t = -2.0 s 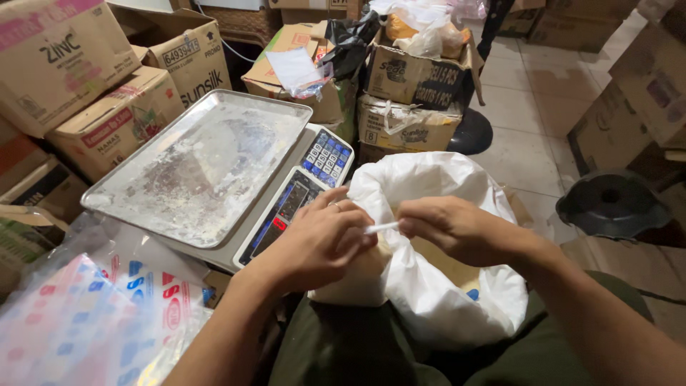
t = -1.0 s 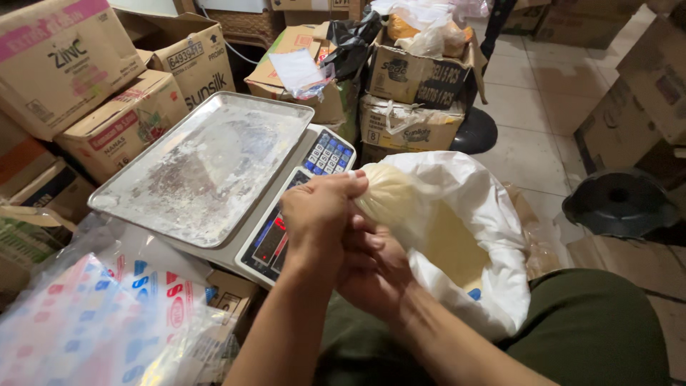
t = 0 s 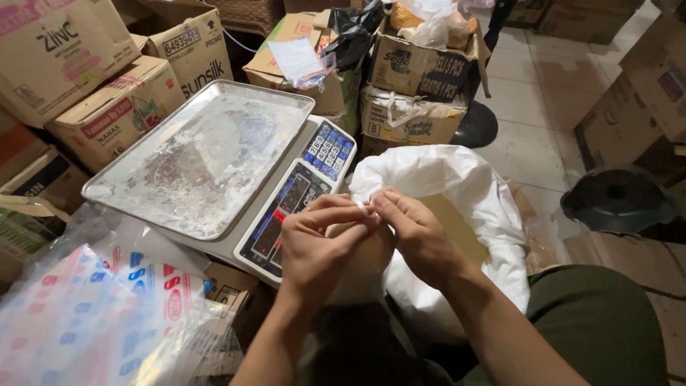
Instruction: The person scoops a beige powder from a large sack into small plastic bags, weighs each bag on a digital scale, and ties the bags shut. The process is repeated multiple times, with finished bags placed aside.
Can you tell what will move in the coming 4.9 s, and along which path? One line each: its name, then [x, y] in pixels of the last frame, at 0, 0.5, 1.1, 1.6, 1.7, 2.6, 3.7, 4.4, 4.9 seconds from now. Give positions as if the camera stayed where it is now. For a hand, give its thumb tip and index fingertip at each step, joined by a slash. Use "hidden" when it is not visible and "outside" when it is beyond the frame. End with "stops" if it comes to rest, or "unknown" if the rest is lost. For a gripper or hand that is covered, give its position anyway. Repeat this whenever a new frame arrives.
knotted plastic bag of beige powder: [359, 268] [365, 271] [344, 281] [343, 283] [345, 282] [345, 274] [342, 274] [352, 271] [344, 261]
left hand: [371, 224]/[370, 210] [357, 221]/[357, 211] [330, 225]/[339, 221] [322, 217]/[299, 199] [326, 220]/[302, 203] [336, 213]/[334, 215] [344, 204]/[349, 201] [344, 219]/[356, 221] [333, 201]/[346, 204]
right hand: [383, 202]/[365, 211] [367, 212]/[358, 212] [343, 230]/[345, 223] [336, 228]/[340, 226] [340, 227]/[338, 228] [348, 232]/[347, 219] [347, 191]/[349, 206] [360, 180]/[369, 214] [375, 233]/[371, 206]

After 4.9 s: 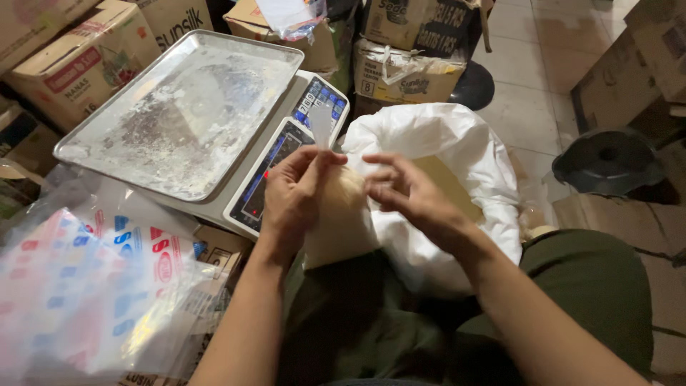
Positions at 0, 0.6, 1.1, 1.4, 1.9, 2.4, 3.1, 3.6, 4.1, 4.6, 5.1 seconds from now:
knotted plastic bag of beige powder: [339, 220] [492, 221] [584, 213] [535, 214] [510, 213] [511, 211] hidden hidden hidden hidden hidden
left hand: [327, 157]/[340, 160] [506, 163]/[489, 158] [557, 272]/[539, 246] [568, 268]/[553, 244] [556, 259]/[539, 236] [552, 254]/[536, 237] [539, 228]/[537, 219] [481, 192]/[480, 182] [313, 175]/[308, 156] [171, 247]/[80, 227] [127, 281]/[90, 272]
right hand: [372, 190]/[367, 163] [499, 248]/[478, 222] [567, 215]/[573, 218] [524, 223]/[543, 223] [518, 233]/[513, 221] [516, 230]/[509, 223] [539, 220]/[539, 213] [542, 193]/[543, 179] [390, 184]/[384, 173] [259, 217]/[253, 206] [204, 229]/[199, 218]

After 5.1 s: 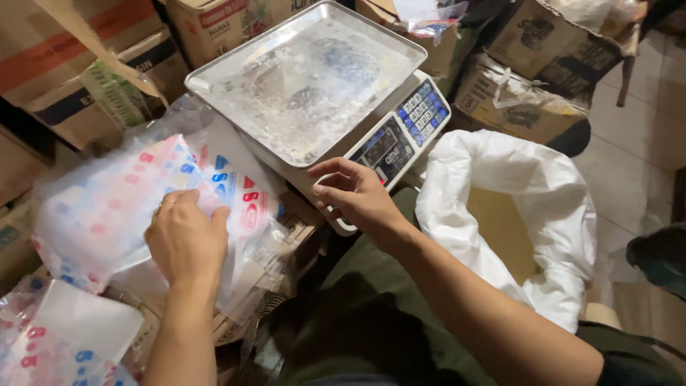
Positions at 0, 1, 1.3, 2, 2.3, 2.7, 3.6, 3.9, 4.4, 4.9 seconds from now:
open clear plastic bag: hidden [185, 213] [214, 215] [253, 197] [253, 189] [242, 209] [389, 112] [439, 123] [438, 136] [435, 144]
left hand: [225, 210]/[198, 191] [161, 163]/[154, 167] [184, 157]/[172, 160] [210, 174]/[221, 184] [210, 168]/[216, 182] [211, 186]/[174, 175] [420, 150]/[418, 112] [522, 175]/[514, 127] [480, 189]/[486, 146] [470, 194]/[470, 152]
right hand: [316, 190]/[311, 177] [201, 184]/[211, 190] [214, 196]/[212, 205] [287, 183]/[294, 183] [291, 165]/[286, 171] [270, 186]/[268, 179] [460, 170]/[461, 152] [481, 234]/[473, 231] [470, 235]/[450, 233] [438, 215]/[467, 187]

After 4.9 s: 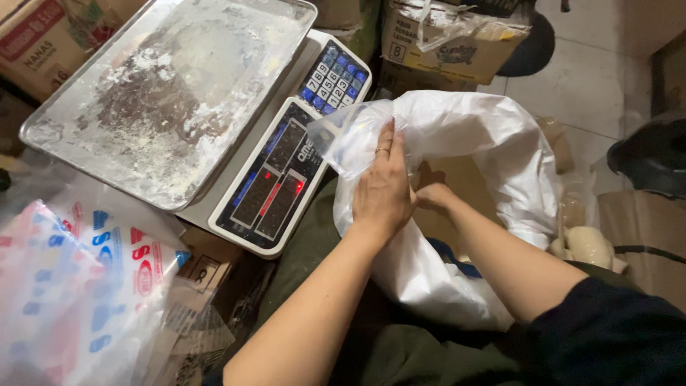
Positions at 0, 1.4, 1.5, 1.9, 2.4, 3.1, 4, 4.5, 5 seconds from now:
open clear plastic bag: [352, 134] [358, 135] [357, 135] [357, 135] [353, 137] [357, 139] [368, 121] [442, 190] [465, 204]
clear plastic scoop cup: hidden hidden hidden hidden hidden [440, 227] [471, 185] [530, 163] [560, 162]
left hand: [406, 184]/[395, 134] [391, 174]/[386, 130] [392, 174]/[388, 129] [391, 171]/[386, 129] [390, 174]/[387, 130] [389, 180]/[392, 137] [390, 160]/[398, 123] [468, 167]/[470, 165] [493, 174]/[503, 150]
right hand: [396, 196]/[422, 157] [406, 175]/[411, 161] [406, 164]/[411, 150] [397, 163]/[396, 149] [419, 221]/[405, 211] [445, 219]/[439, 212] [512, 206]/[497, 164] [589, 174]/[564, 134] [619, 123]/[624, 125]

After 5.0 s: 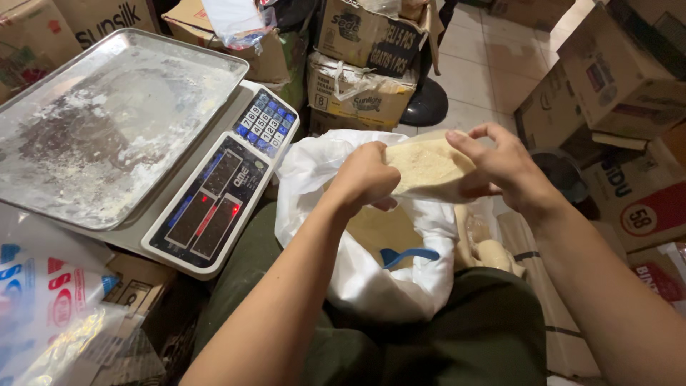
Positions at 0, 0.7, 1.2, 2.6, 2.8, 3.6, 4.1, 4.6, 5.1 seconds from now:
open clear plastic bag: [370, 204] [382, 212] [390, 224] [393, 218] [394, 219] [370, 191] [368, 203] [383, 212] [394, 220]
clear plastic scoop cup: [431, 168] [446, 148] [450, 136] [438, 104] [434, 99] [445, 148] hidden hidden hidden
left hand: [383, 177]/[390, 162] [402, 172]/[409, 163] [411, 165]/[408, 138] [398, 158]/[400, 112] [398, 155]/[399, 108] [353, 160]/[367, 108] [360, 163]/[368, 115] [378, 186]/[378, 145] [361, 180]/[346, 174]
right hand: [454, 136]/[464, 141] [436, 118]/[475, 104] [435, 109]/[477, 75] [414, 83]/[453, 31] [410, 82]/[454, 34] [418, 172]/[449, 113] [416, 148]/[402, 162] [412, 184]/[414, 163] [423, 177]/[431, 155]

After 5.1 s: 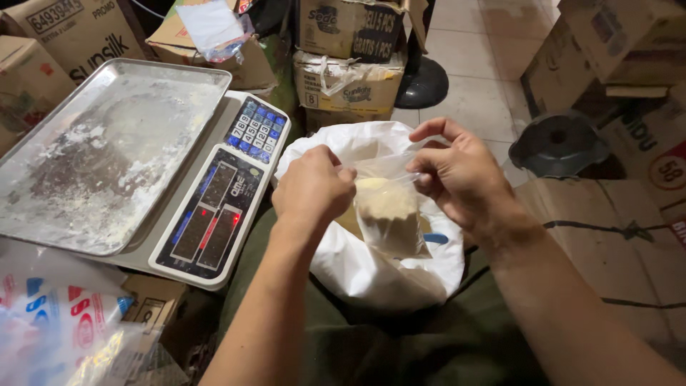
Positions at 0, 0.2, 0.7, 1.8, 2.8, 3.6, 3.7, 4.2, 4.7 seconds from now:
open clear plastic bag: [387, 209] [394, 207] [416, 202] [275, 90] [82, 141] [88, 155] [90, 155] [101, 165] [101, 165]
left hand: [348, 173]/[333, 170] [354, 173]/[352, 175] [404, 146]/[409, 149] [119, 87]/[144, 89] [38, 208]/[38, 194] [85, 204]/[64, 211] [87, 205]/[60, 212] [100, 236]/[61, 234] [312, 247]/[302, 228]
right hand: [410, 161]/[416, 137] [422, 167]/[424, 146] [477, 174]/[466, 186] [250, 62]/[201, 73] [102, 120]/[66, 139] [135, 127]/[113, 182] [144, 134]/[136, 183] [238, 157]/[229, 168] [341, 189]/[335, 192]

